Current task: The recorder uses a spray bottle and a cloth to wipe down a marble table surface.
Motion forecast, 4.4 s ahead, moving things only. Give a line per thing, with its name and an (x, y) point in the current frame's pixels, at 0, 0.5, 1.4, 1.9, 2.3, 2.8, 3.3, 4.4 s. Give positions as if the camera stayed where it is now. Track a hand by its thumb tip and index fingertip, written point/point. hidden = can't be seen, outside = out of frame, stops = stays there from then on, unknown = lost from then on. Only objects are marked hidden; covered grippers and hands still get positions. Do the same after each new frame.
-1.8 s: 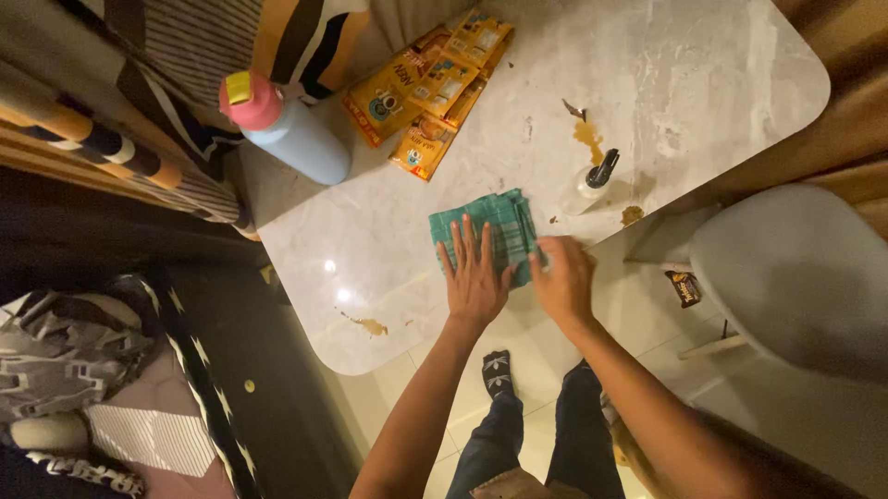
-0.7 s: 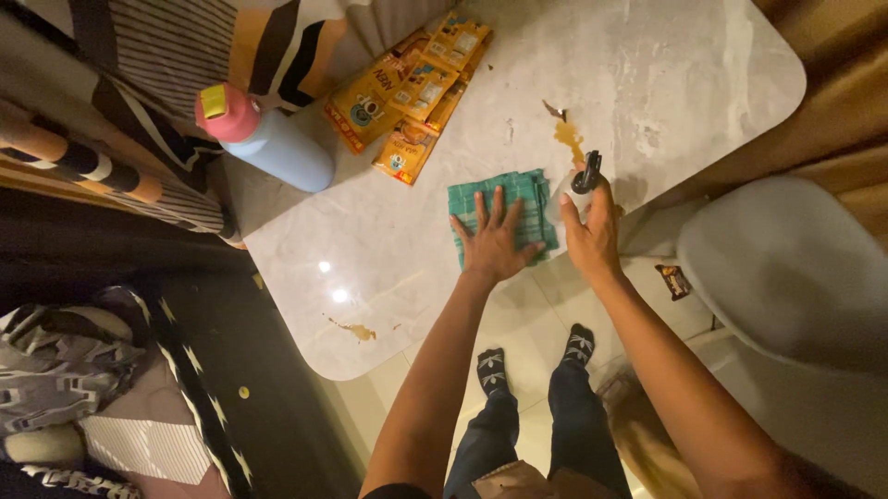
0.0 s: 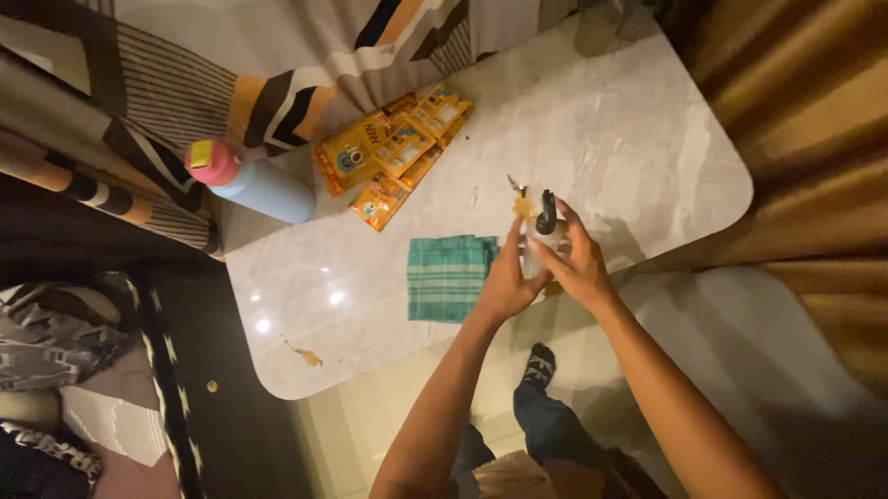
clear spray bottle with black nozzle: (542, 243) (542, 250) (501, 221) (528, 233) (558, 238) (562, 247) (523, 263) (527, 288)
left hand: (550, 272)/(516, 215) (560, 239)/(521, 194) (519, 206)/(497, 174) (554, 213)/(525, 184) (586, 217)/(554, 188) (590, 227)/(555, 200) (545, 248)/(518, 216) (550, 278)/(522, 241)
right hand: (534, 245)/(557, 198) (559, 277)/(582, 214) (486, 266)/(519, 219) (518, 276)/(552, 231) (557, 285)/(575, 236) (557, 297)/(583, 237) (513, 313)/(542, 255) (511, 343)/(539, 283)

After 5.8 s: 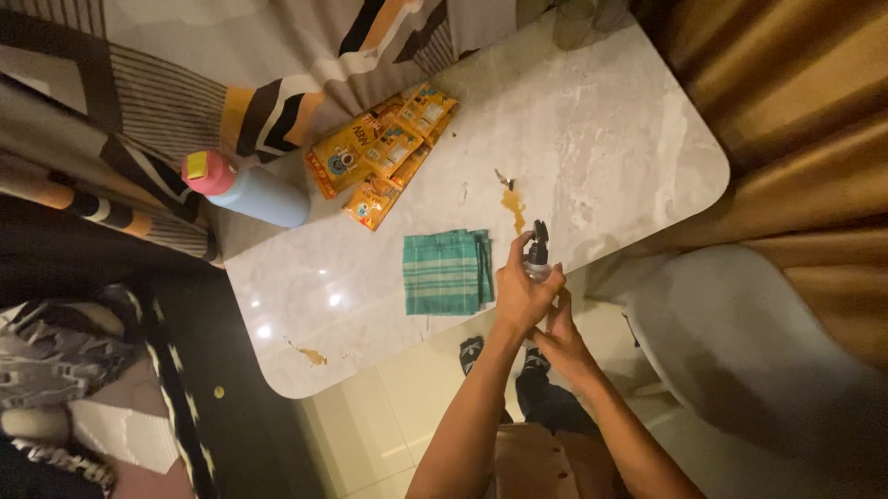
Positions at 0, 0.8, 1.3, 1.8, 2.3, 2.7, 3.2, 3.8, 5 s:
clear spray bottle with black nozzle: (537, 277) (512, 291) (512, 298) (566, 294) (582, 302) (570, 308) (533, 319) (498, 333) (576, 342)
left hand: (559, 268)/(534, 233) (534, 278)/(516, 246) (533, 290)/(513, 253) (588, 287)/(561, 251) (607, 293)/(573, 261) (596, 302)/(566, 267) (556, 317)/(532, 276) (522, 331)/(506, 286) (605, 339)/(573, 287)
right hand: (520, 325)/(557, 270) (492, 338)/(528, 289) (491, 344)/(526, 295) (552, 348)/(571, 292) (571, 357)/(591, 294) (558, 365)/(579, 302) (512, 368)/(548, 315) (488, 386)/(514, 325) (580, 360)/(588, 295)

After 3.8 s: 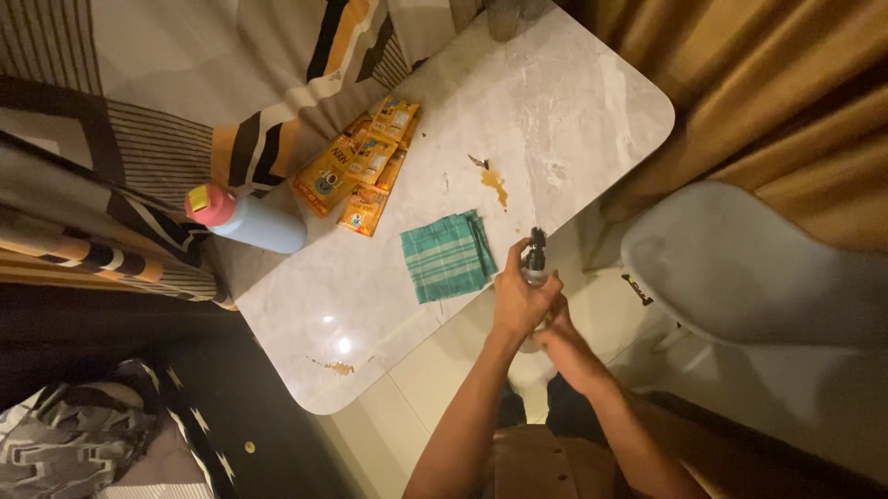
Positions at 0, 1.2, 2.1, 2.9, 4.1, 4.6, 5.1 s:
clear spray bottle with black nozzle: (533, 287) (607, 279) (623, 305) (550, 319) (524, 319) (494, 315) (443, 318)
left hand: (556, 276)/(532, 240) (633, 266)/(593, 228) (649, 292)/(601, 253) (573, 312)/(544, 268) (547, 309)/(516, 267) (512, 309)/(487, 263) (457, 316)/(443, 270)
right hand: (532, 338)/(543, 283) (615, 292)/(607, 239) (634, 317)/(614, 262) (553, 329)/(555, 282) (526, 329)/(528, 285) (494, 327)/(505, 283) (438, 327)/(457, 290)

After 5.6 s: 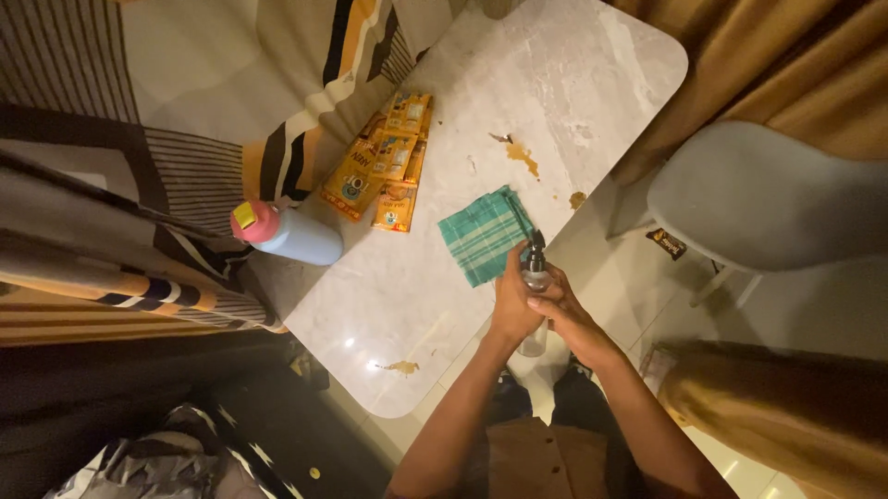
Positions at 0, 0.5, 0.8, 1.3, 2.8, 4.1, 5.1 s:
clear spray bottle with black nozzle: (536, 292) (544, 287) (552, 281) (528, 276) (418, 299) (515, 243) (433, 252)
left hand: (555, 286)/(525, 242) (561, 279)/(529, 237) (572, 270)/(536, 232) (546, 267)/(511, 228) (429, 293)/(411, 252) (533, 231)/(498, 201) (443, 238)/(419, 205)
right hand: (533, 300)/(540, 266) (543, 295)/(543, 262) (555, 289)/(554, 255) (528, 286)/(534, 251) (418, 309)/(433, 273) (515, 256)/(510, 229) (431, 262)/(442, 231)

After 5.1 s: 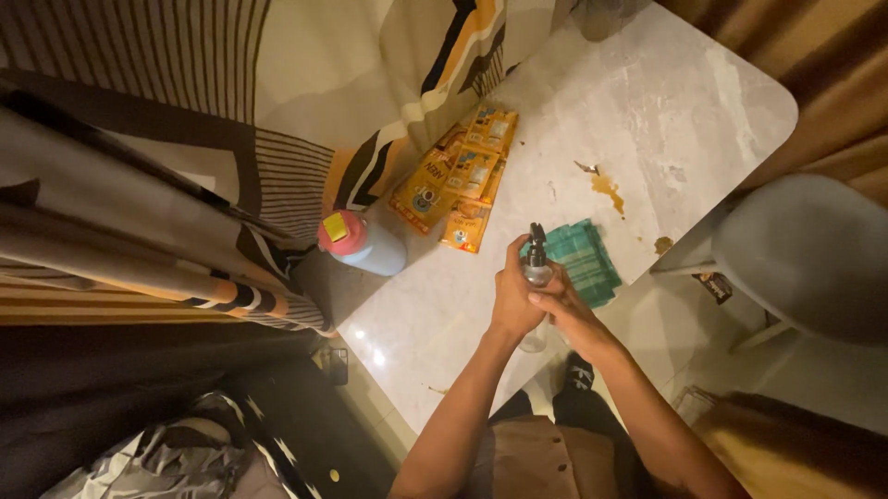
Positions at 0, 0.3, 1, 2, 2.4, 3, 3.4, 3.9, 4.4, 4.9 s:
clear spray bottle with black nozzle: (537, 286) (533, 269) (523, 179) (507, 141) (499, 142) (458, 183) (486, 239) (497, 299) (511, 427) outside
bunch of orange sachets: (461, 175) (461, 175) (461, 175) (476, 158) (484, 143) (523, 168) (542, 198) (563, 255) (577, 347) (565, 405)
left hand: (558, 274)/(528, 236) (555, 261)/(524, 219) (541, 167)/(522, 145) (525, 136)/(510, 121) (516, 136)/(499, 122) (476, 171)/(448, 152) (499, 219)/(499, 193) (519, 290)/(521, 255) (534, 417)/(549, 374) outside/(544, 444)
right hand: (535, 296)/(538, 262) (531, 281)/(535, 242) (533, 179)/(525, 158) (503, 109)/(543, 69) (520, 79)/(526, 64) (550, 107)/(553, 95) (581, 157)/(577, 153) (558, 269)/(595, 230) (581, 379)/(629, 343) (570, 458)/(593, 422)

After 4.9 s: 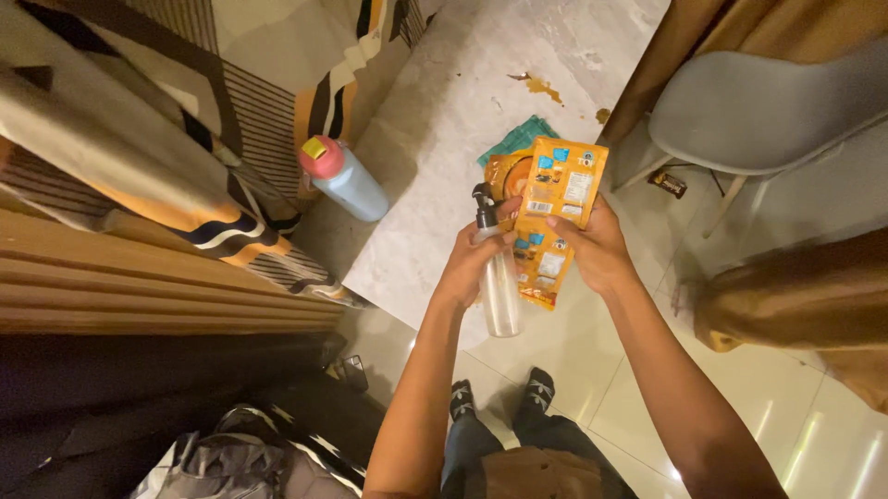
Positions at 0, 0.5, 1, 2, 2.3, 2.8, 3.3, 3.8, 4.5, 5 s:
clear spray bottle with black nozzle: (495, 268) (434, 312) (424, 312) (400, 283) (386, 279) (364, 253) (367, 252) (386, 255) (424, 289) (506, 275)
bunch of orange sachets: (547, 218) (490, 278) (475, 280) (446, 283) (439, 269) (430, 248) (433, 261) (447, 262) (403, 256) (403, 256)
left hand: (511, 239)/(517, 203) (455, 292)/(479, 264) (443, 290)/(467, 263) (417, 297)/(428, 254) (408, 278)/(417, 237) (385, 252)/(376, 236) (389, 253)/(383, 236) (411, 265)/(401, 242) (436, 301)/(408, 237) (528, 279)/(490, 212)
right hand: (550, 221)/(559, 185) (491, 275)/(518, 228) (495, 280)/(502, 259) (462, 280)/(480, 257) (460, 257)/(474, 245) (450, 253)/(462, 251) (435, 280)/(450, 287) (436, 284)/(467, 284) (423, 308)/(444, 285) (499, 299)/(521, 271)

